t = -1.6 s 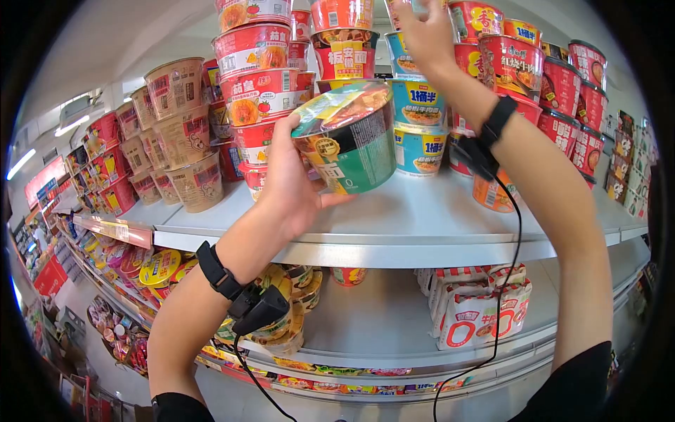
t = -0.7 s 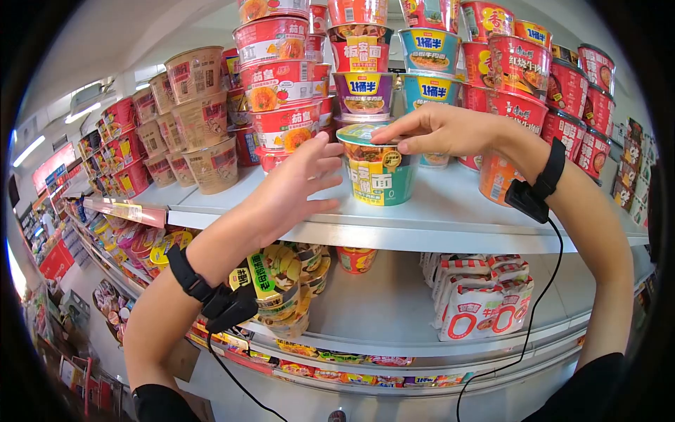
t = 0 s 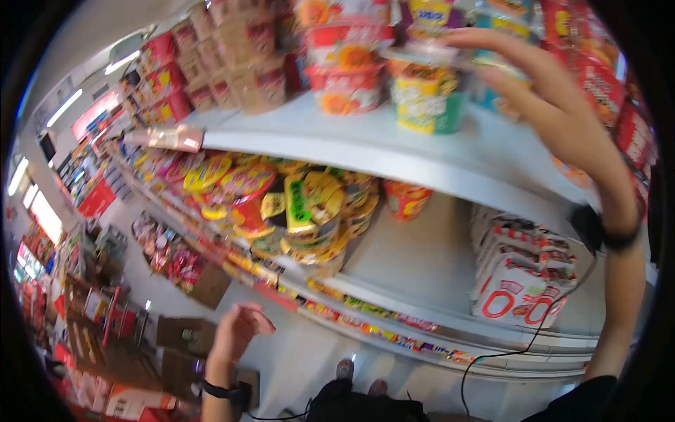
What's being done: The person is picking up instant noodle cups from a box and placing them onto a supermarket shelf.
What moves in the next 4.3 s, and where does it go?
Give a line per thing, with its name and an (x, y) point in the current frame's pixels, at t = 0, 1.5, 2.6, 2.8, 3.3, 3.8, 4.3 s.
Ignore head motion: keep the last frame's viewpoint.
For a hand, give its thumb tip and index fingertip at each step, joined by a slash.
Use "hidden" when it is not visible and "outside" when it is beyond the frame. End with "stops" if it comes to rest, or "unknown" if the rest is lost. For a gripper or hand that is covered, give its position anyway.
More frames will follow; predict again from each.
yellow noodle cup: hidden (228, 399) (228, 399) (228, 399) (228, 397) (225, 396) (189, 405)
orange noodle cup: hidden (231, 386) (231, 386) (228, 382) (237, 382) (230, 381) (208, 377)
left hand: (224, 292)/(253, 299) outside (215, 406)/(217, 408) (223, 400)/(227, 404) (224, 392)/(235, 403) (219, 396)/(236, 400) (188, 408)/(195, 406)
right hand: (459, 72)/(432, 49) (162, 343)/(166, 344) (214, 392)/(214, 386) (211, 386)/(209, 383) (221, 388)/(214, 385) (205, 393)/(206, 387) (174, 390)/(176, 383)

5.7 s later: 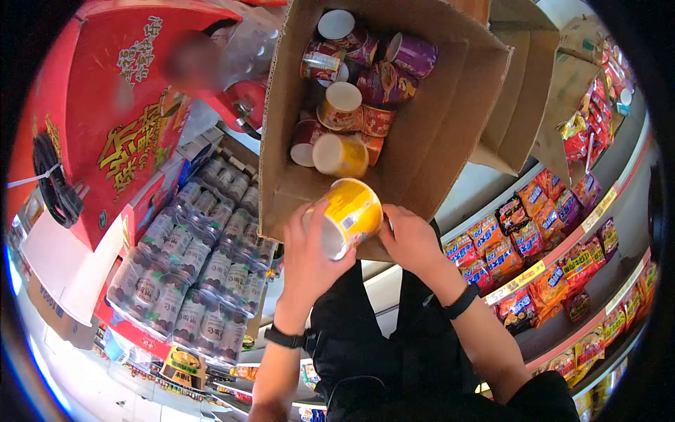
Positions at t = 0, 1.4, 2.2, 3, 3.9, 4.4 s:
yellow noodle cup: (349, 216) (355, 138) stops
orange noodle cup: (341, 155) (341, 155) (341, 155) (375, 135) (320, 98) (323, 99)
cream and yellow noodle cup: (341, 105) (348, 92) (344, 164) (336, 163) stops
left hand: (346, 249)/(323, 201) (362, 101)/(339, 77) (359, 160)/(347, 140) (386, 141)/(375, 109) (345, 107)/(337, 86) (371, 77)/(362, 58)
right hand: (383, 225)/(384, 208) (443, 231)/(443, 224) (425, 235)/(422, 229) (427, 251)/(432, 223) (422, 249)/(428, 224) (429, 247)/(434, 224)

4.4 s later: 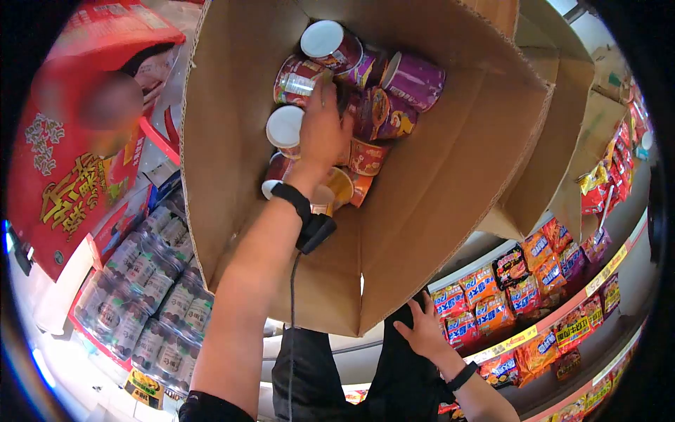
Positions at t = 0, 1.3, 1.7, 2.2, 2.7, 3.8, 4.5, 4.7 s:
purple noodle cup: (413, 81) (403, 123) (388, 162) (349, 180) (332, 227) (349, 264) (365, 174) (365, 174)
left hand: (345, 110)/(335, 84) (395, 144)/(387, 138) (365, 193)/(357, 187) (340, 234)/(329, 230) (312, 358)/(298, 367) outside (239, 413)/(239, 404) (235, 409)/(239, 403)
right hand: (397, 326)/(409, 298) (410, 308)/(421, 278) (394, 315)/(408, 285) (392, 325)/(404, 300) (381, 390)/(386, 346) outside (461, 404)/(460, 394) (454, 405)/(453, 396)

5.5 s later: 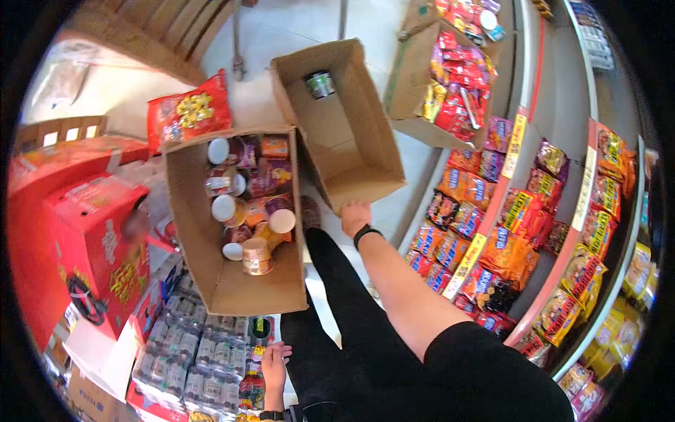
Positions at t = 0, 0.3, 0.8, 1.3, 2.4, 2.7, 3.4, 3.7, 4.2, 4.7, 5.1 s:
nearly empty cardboard box: (340, 124) (358, 161) (380, 199) (384, 202) (436, 336) (409, 337) (385, 345) (393, 338) (445, 253) (398, 258) (398, 258)
green and white cup with black rim: (320, 84) (333, 116) hidden hidden (374, 230) (285, 279) (370, 242) (396, 229) (429, 213) (400, 185) (353, 196)
left hand: (277, 346)/(283, 344) (278, 334)/(286, 332) (284, 328)/(290, 327) (283, 333)/(290, 332) outside outside outside outside outside/(470, 418) outside (393, 415)/(397, 409)
right hand: (349, 217)/(351, 208) (378, 251)/(379, 246) (371, 246)/(378, 241) (362, 225)/(362, 227) outside outside (345, 343)/(336, 319) (389, 352)/(386, 327) (463, 305)/(455, 280) (389, 324)/(391, 311) (357, 374)/(358, 352)

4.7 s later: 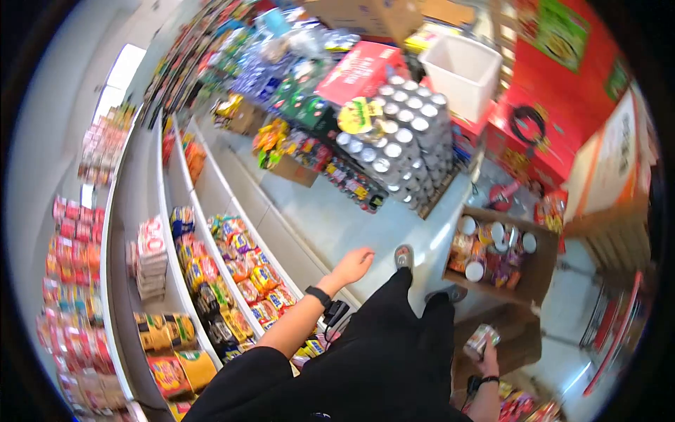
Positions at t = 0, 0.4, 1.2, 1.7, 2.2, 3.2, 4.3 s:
green and white cup with black rim: (481, 342) (461, 313) (205, 226) (199, 202) (187, 181) (193, 174) (180, 181)
left hand: (378, 255)/(379, 250) (317, 306)/(318, 311) (205, 234)/(207, 218) (195, 205)/(201, 207) (183, 181)/(187, 189) (186, 175)/(190, 185) (174, 180)/(175, 189)
right hand: (495, 326)/(484, 327) (463, 303)/(464, 304) (202, 229)/(207, 212) (200, 195)/(201, 192) (186, 179)/(190, 169) (197, 165)/(201, 161) (182, 175)/(187, 173)

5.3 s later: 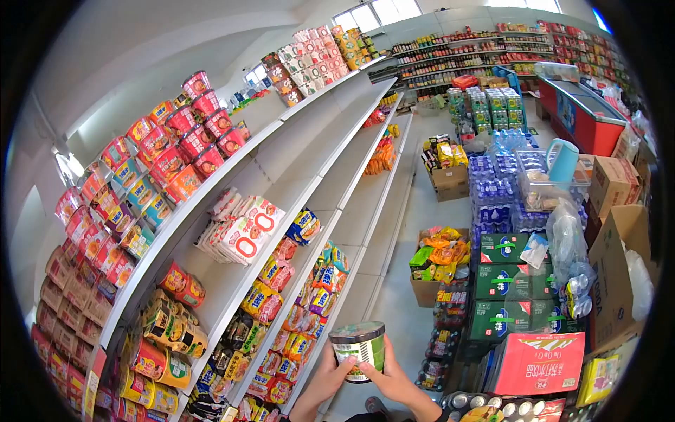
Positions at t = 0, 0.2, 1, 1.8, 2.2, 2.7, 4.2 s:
green and white cup with black rim: (359, 351) (360, 348) (283, 291) (333, 215) (338, 156) (345, 131) (352, 60)
left hand: (353, 356)/(346, 337) (355, 354)/(349, 338) (284, 301)/(282, 291) (331, 221)/(330, 215) (337, 158)/(333, 157) (343, 135)/(345, 142) (338, 59)/(333, 54)
right hand: (362, 365)/(379, 333) (361, 362)/(382, 331) (275, 294)/(286, 281) (329, 219)/(343, 214) (337, 158)/(344, 155) (346, 123)/(351, 126) (356, 61)/(350, 60)

